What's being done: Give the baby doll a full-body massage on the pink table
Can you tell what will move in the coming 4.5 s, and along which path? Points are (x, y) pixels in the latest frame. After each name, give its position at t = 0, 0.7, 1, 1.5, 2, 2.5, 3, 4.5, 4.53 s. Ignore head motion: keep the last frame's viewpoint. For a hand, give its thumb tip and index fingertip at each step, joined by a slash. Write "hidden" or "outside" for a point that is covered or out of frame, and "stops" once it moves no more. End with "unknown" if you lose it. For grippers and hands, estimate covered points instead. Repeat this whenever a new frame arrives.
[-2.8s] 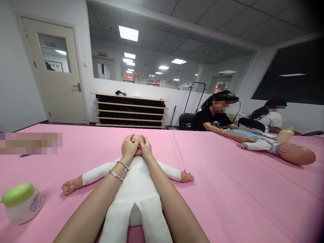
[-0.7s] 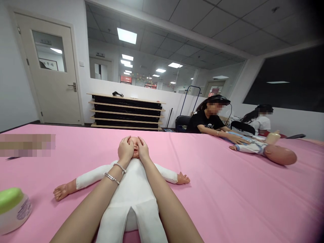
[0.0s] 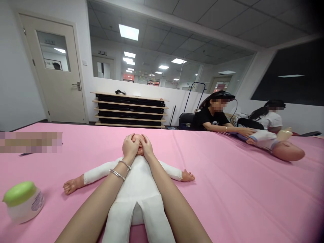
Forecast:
left hand: (136, 139)/(135, 134) (135, 138)/(135, 134) (136, 139)/(135, 134) (138, 139)/(135, 134) (133, 138)/(135, 134) (140, 151)/(131, 139) (135, 147)/(130, 139) (138, 150)/(130, 139) (137, 149)/(130, 139)
right hand: (142, 139)/(142, 134) (143, 139)/(141, 135) (141, 140)/(141, 135) (141, 139)/(141, 135) (145, 140)/(142, 135) (138, 150)/(145, 139) (144, 145)/(145, 139) (139, 150)/(145, 140) (140, 149)/(145, 140)

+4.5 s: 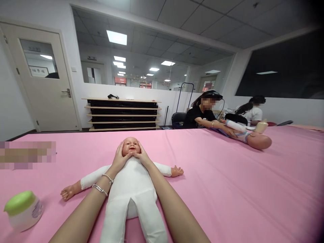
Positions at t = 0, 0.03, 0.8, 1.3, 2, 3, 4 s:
left hand: (131, 152)/(124, 142) (131, 151)/(124, 142) (133, 153)/(124, 142) (131, 152)/(124, 142) (133, 154)/(123, 142) (131, 152)/(124, 143) (114, 174)/(115, 165)
right hand: (132, 152)/(138, 142) (133, 151)/(138, 142) (132, 152)/(138, 141) (134, 150)/(138, 142) (133, 151)/(138, 142) (135, 148)/(137, 141) (147, 174)/(146, 163)

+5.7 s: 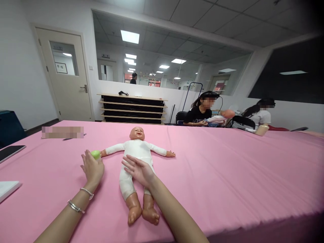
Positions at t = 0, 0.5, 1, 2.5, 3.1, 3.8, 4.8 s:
left hand: (100, 156)/(87, 149) (159, 192)/(159, 165) (153, 174)/(152, 155) (138, 148)/(139, 143) (135, 146)/(137, 142) (130, 144)/(128, 137) (123, 144)/(117, 140)
right hand: (135, 159)/(127, 156) (160, 157)/(139, 151) unknown

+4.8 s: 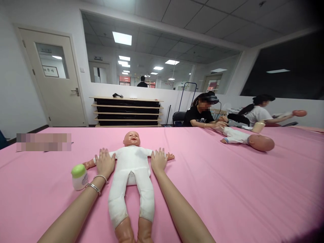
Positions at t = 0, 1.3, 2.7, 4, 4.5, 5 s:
left hand: (115, 153)/(108, 149) (116, 154)/(112, 150) (133, 163)/(138, 157) unknown
right hand: (153, 152)/(154, 149) (149, 152)/(151, 149) (134, 162)/(128, 161) (146, 160)/(144, 154) (145, 160)/(144, 155) (134, 157)/(131, 151)

